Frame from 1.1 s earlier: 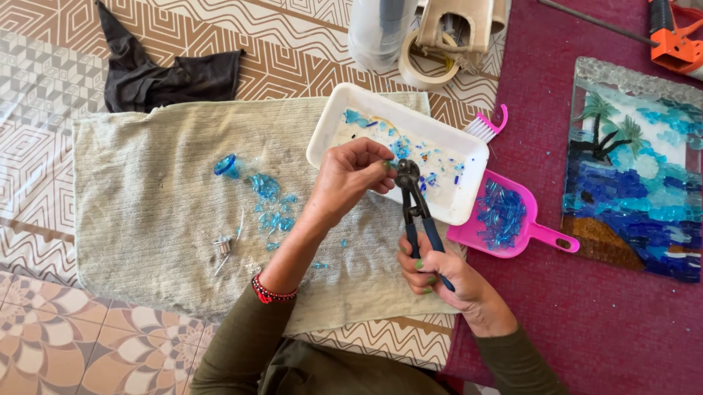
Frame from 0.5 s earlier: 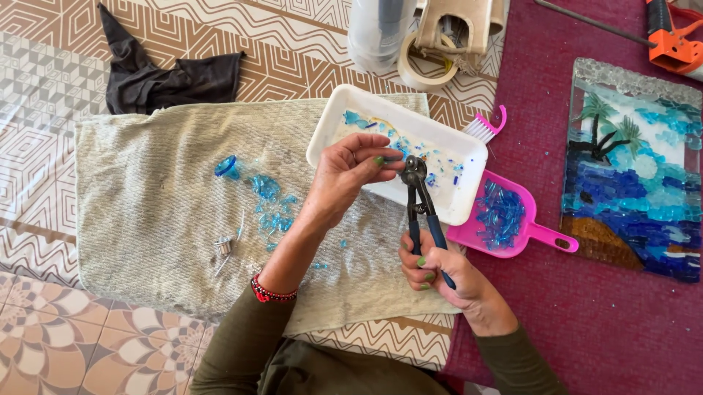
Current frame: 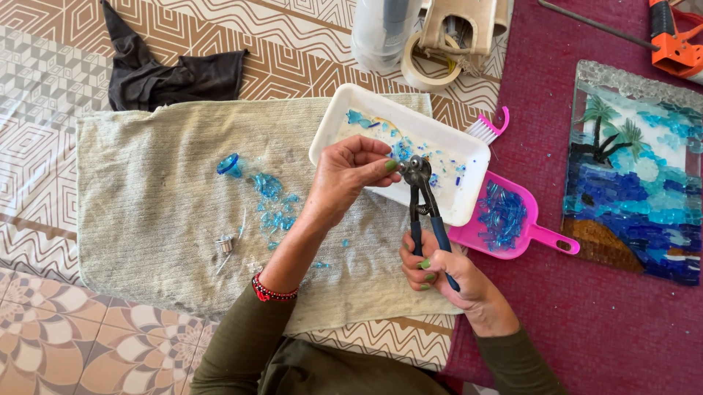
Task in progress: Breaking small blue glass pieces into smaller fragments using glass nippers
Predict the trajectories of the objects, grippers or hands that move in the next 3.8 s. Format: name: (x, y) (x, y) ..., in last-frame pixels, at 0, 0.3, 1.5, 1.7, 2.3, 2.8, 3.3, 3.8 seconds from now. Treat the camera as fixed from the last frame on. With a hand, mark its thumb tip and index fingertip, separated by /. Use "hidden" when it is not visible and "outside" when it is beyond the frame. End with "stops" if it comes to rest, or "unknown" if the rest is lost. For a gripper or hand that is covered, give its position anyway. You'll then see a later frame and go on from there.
left hand: (395, 163)/(391, 150) (394, 163)/(393, 158) (390, 167)/(391, 163) (402, 170)/(402, 164) (499, 213)/(521, 192) (278, 260)/(279, 257) (284, 244)/(281, 249) (344, 180)/(348, 182)
right hand: (422, 266)/(407, 246) (422, 270)/(407, 248) (417, 272)/(411, 256) (423, 267)/(411, 251) (411, 290)/(402, 265) (420, 271)/(406, 260) (422, 275)/(408, 262) (432, 278)/(410, 254)

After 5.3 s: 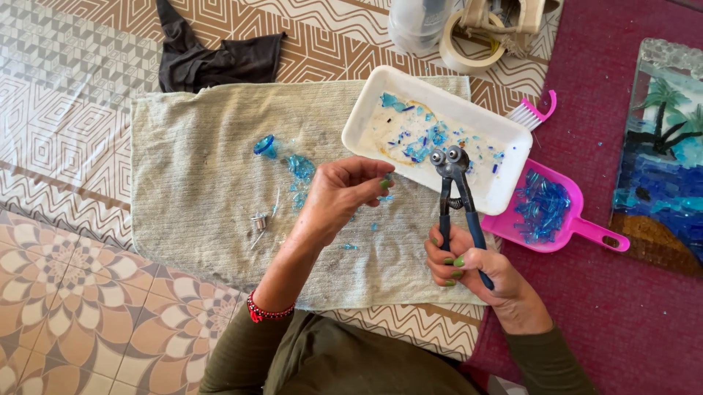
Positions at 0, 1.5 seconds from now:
left hand: (388, 184)/(388, 171) (385, 199)/(385, 197)

